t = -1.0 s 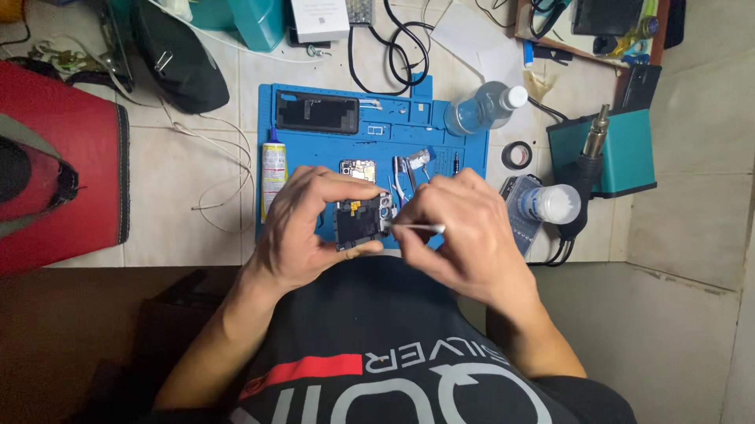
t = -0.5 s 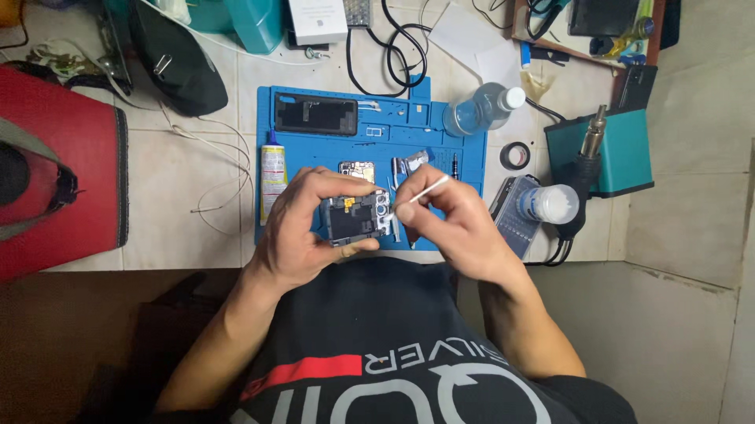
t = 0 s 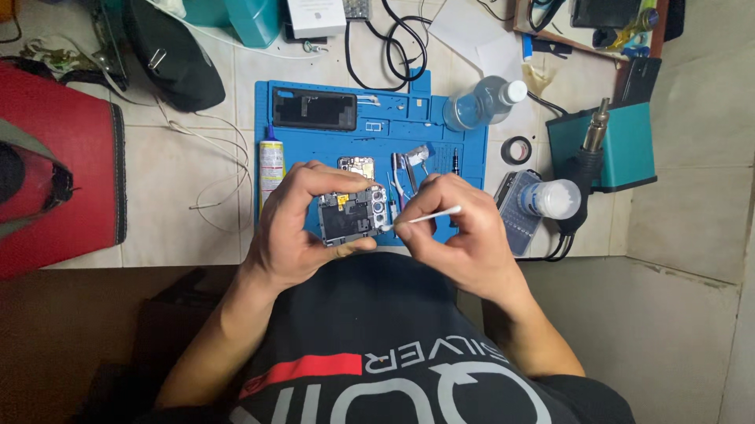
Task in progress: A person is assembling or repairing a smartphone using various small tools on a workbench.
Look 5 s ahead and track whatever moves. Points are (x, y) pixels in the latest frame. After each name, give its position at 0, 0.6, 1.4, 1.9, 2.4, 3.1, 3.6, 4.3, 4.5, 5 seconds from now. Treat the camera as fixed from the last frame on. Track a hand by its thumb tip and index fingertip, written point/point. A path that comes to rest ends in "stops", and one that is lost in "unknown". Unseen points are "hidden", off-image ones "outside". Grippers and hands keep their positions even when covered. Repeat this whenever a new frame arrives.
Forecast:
white cotton swab: (422, 218) (419, 222) (420, 195) (424, 209) (422, 210) (415, 224) (471, 206) (423, 249) (438, 238) (425, 247)
left hand: (376, 245)/(360, 183) (379, 244)/(361, 186) (387, 245)/(377, 189) (387, 247)/(376, 186) (389, 245)/(376, 187) (384, 244)/(371, 186) (377, 244)/(364, 180) (368, 257)/(373, 192) (359, 253)/(367, 192) (344, 231)/(386, 195)
right hand: (391, 224)/(403, 227) (387, 219)/(403, 230) (398, 197)/(406, 204) (398, 203)/(411, 215) (395, 205)/(411, 219) (389, 216)/(409, 228) (433, 198)/(444, 199) (394, 235)/(414, 231) (404, 216)/(423, 219) (397, 223)/(409, 234)

